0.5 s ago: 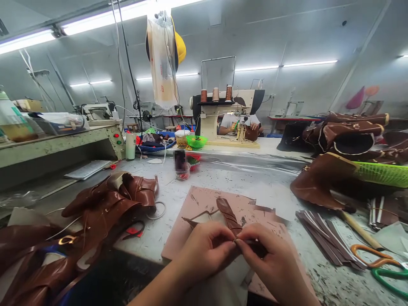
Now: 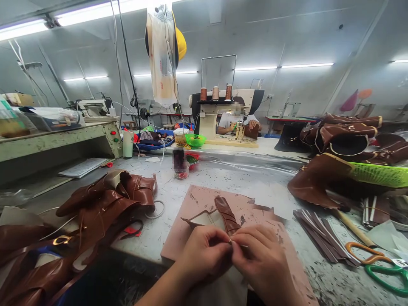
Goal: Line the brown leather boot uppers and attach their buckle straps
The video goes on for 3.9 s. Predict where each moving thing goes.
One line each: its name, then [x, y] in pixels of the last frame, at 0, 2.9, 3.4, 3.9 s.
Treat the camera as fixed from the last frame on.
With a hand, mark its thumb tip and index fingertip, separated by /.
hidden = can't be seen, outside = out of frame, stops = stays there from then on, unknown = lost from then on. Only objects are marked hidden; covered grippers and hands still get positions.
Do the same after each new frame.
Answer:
brown leather boot upper: [226, 225] [239, 276] stops
left hand: [229, 247]/[233, 248] [199, 247]/[201, 248] [197, 242]/[194, 249] [189, 228]/[196, 243]

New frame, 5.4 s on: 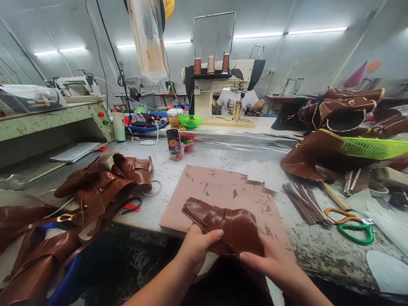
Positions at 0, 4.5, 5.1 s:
brown leather boot upper: [226, 231] [216, 195] [216, 195]

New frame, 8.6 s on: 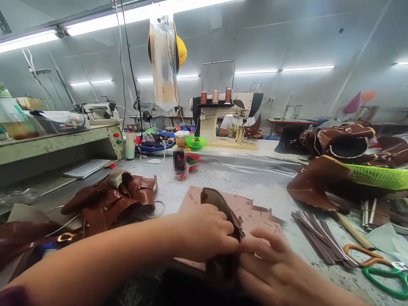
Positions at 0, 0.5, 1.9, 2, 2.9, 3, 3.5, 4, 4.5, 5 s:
brown leather boot upper: [223, 238] [221, 239] [235, 244] [236, 244] [246, 238] [247, 237] [247, 239] [241, 251] [247, 264] [250, 271]
black boot lining with tan edge: [231, 209] [225, 228] [250, 231] [252, 230] [250, 207] [251, 206] [249, 208] [235, 214] [242, 223] [246, 229]
left hand: [217, 236]/[217, 237] [214, 227]/[213, 225] [238, 213]/[239, 215] [241, 210]/[241, 212] [245, 229]/[242, 224] [245, 230]/[242, 223] [244, 232]/[229, 226] [225, 242]/[224, 243] [228, 255]/[224, 257] [233, 250]/[226, 252]
right hand: [247, 265]/[248, 282] [231, 263]/[232, 274] [265, 253]/[271, 268] [264, 258]/[275, 271] [266, 231]/[276, 241] [267, 231]/[276, 242] [265, 228]/[273, 240] [254, 232]/[261, 242] [259, 254]/[272, 268] [253, 254]/[259, 267]

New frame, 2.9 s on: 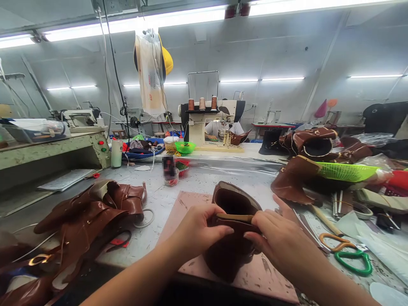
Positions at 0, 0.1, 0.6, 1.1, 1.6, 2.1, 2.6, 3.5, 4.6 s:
brown leather boot upper: [231, 238] [231, 237] [230, 239] [226, 250] [231, 261] [233, 267] [232, 278] [241, 267] [248, 249]
black boot lining with tan edge: [235, 208] [235, 208] [233, 210] [221, 216] [227, 225] [231, 230] [236, 236] [251, 227] [259, 220]
left hand: [230, 231]/[228, 225] [230, 231]/[228, 224] [229, 233]/[216, 229] [212, 245]/[211, 246] [215, 257]/[210, 259] [219, 251]/[212, 254] [200, 263]/[225, 266] [243, 254]/[232, 243] [251, 238]/[244, 236]
right hand: [248, 229]/[258, 238] [249, 230]/[258, 239] [248, 227]/[255, 238] [238, 231]/[244, 241] [243, 252]/[254, 264] [237, 254]/[243, 264] [243, 253]/[255, 260] [268, 249]/[278, 255] [268, 232]/[282, 240]

